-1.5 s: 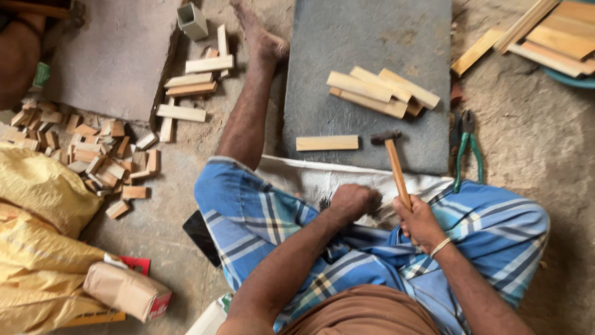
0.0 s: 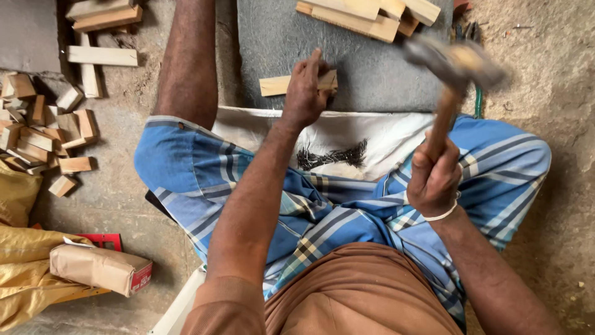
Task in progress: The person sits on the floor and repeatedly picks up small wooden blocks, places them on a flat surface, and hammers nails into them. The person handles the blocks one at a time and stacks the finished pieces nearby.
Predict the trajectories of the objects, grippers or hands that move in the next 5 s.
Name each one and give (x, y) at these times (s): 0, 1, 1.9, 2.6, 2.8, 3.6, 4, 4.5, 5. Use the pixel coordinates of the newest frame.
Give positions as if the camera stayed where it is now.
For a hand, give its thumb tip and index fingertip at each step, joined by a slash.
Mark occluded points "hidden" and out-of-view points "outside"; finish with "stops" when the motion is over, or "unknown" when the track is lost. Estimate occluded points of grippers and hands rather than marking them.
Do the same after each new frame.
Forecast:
wooden-handled hammer: (448, 104) (405, 134) (391, 124) (366, 101) (377, 94) (394, 113) (378, 123) (380, 113) (382, 115)
pale wooden block: (296, 84) outside stops
pale wooden block: (346, 5) outside (288, 89) (286, 92) (284, 91) (317, 73) (296, 87) stops
left hand: (333, 88)/(321, 49) (342, 159)/(346, 156) (309, 91)/(313, 85) (324, 80)/(321, 62) (321, 81)/(316, 56) (297, 58)/(275, 42) (342, 142)/(350, 134) (353, 144)/(354, 144) (314, 91)/(307, 89)
right hand: (409, 150)/(417, 140) (380, 27)/(374, 17) (389, 149)/(394, 132) (379, 139)/(391, 128) (389, 140)/(399, 127) (394, 145)/(393, 156) (380, 154)/(381, 163) (377, 145)/(380, 153) (372, 145)/(376, 152)

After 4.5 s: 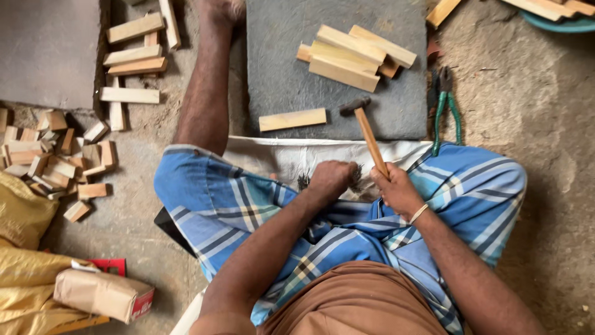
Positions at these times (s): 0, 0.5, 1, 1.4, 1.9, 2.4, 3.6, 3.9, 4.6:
wooden-handled hammer: (370, 141) (370, 141) (370, 141) (362, 129) (364, 121) (361, 162) (361, 162) (369, 155) (368, 114)
pale wooden block: (293, 119) (293, 119) (290, 121) (288, 123) (291, 122) (188, 75) (171, 66) stops
pale wooden block: (344, 73) (344, 73) (344, 73) (344, 73) (344, 73) (344, 73) (344, 73) (292, 116) (291, 116)
left hand: (350, 173)/(351, 173) (313, 126)/(307, 124) (320, 114)/(321, 99) (325, 118)/(321, 99) (323, 127)/(313, 97) (240, 91)/(240, 76) (327, 158)/(338, 149) (324, 112)/(324, 96) (331, 120)/(320, 92)
right hand: (372, 173)/(375, 180) (367, 172)/(370, 179) (373, 171)/(370, 177) (376, 170)/(387, 163) (381, 171)/(392, 162) (386, 133)/(390, 113) (343, 124)/(343, 106) (386, 184)/(381, 180) (390, 166)/(399, 159)

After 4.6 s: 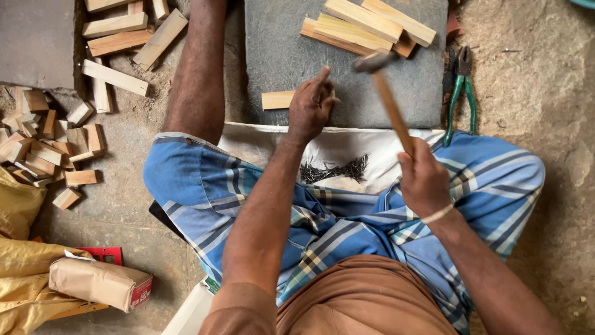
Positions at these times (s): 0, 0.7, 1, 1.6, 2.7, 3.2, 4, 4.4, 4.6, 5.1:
wooden-handled hammer: (392, 107) (401, 128) (381, 130) (385, 130) (370, 114) (399, 112) (396, 160) (396, 160) (396, 160) (386, 130)
pale wooden block: (294, 99) (312, 84) (299, 100) (299, 100) (286, 104) (290, 103) (108, 8) (115, 83) stops
orange-streaked wooden block: (363, 19) (363, 19) (363, 19) (363, 19) (363, 19) (363, 19) (366, 16) (323, 75) (307, 94) (304, 90)
left hand: (335, 102)/(326, 72) (295, 74)/(278, 62) (324, 117)/(320, 110) (351, 157)/(354, 154) (327, 98)/(323, 75) (327, 108)/(309, 67) (140, 21)/(75, 10) (331, 141)/(337, 130) (354, 166)/(357, 160) (349, 161)/(354, 153)
right hand: (399, 155)/(408, 147) (396, 161)/(397, 170) (380, 156)/(382, 164) (378, 157)/(382, 165) (381, 155)/(393, 148) (389, 158)/(394, 155) (394, 40)/(398, 26) (365, 80)/(357, 85) (346, 81)/(347, 83) (386, 159)/(385, 160)

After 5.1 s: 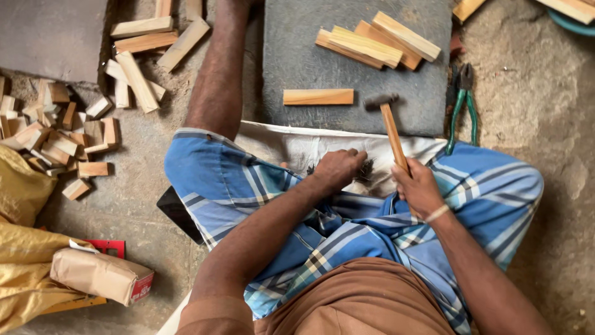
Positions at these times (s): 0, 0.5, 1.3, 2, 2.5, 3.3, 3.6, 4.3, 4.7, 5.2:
wooden-handled hammer: (393, 138) (392, 132) (397, 119) (386, 118) (408, 133) (388, 133) (385, 129) (388, 133) (389, 121) (457, 145)
orange-streaked wooden block: (318, 97) (318, 97) (306, 103) (312, 102) (318, 82) (305, 102) (305, 102) (302, 105) stops
left hand: (354, 169)/(359, 161) (325, 102)/(329, 91) (340, 102)/(339, 81) (325, 99)/(326, 66) (323, 80)/(303, 58) (362, 174)/(365, 168) (370, 168)/(378, 153) (332, 100)/(332, 84) (332, 106)/(333, 86) (335, 117)/(324, 80)
right hand: (390, 168)/(390, 169) (388, 160)/(385, 162) (394, 159)/(401, 156) (389, 158)/(398, 146) (399, 168)/(400, 177) (387, 161)/(390, 171) (393, 159)/(392, 163) (386, 164)/(386, 171) (391, 161)/(402, 151) (410, 168)/(415, 158)

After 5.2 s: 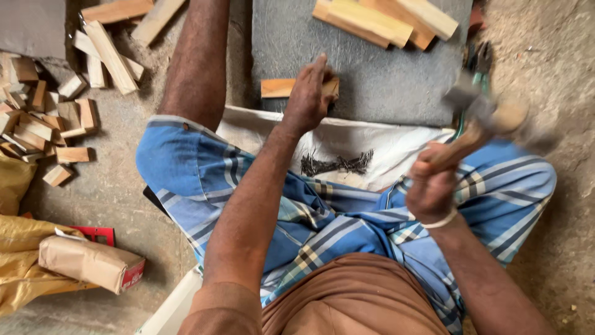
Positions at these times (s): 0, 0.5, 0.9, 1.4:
wooden-handled hammer: (467, 141) (410, 113) (416, 111) (421, 78)
orange-streaked wooden block: (297, 87) (205, 21) hidden hidden
black smartphone: (154, 199) (154, 199) (154, 199) (141, 188)
left hand: (334, 96)/(322, 55) (270, 39)/(272, 9) (171, 159)/(134, 162) (155, 164)/(134, 162)
right hand: (412, 159)/(418, 147) (406, 149)/(407, 156) (415, 155)/(423, 159) (442, 109)/(461, 89)

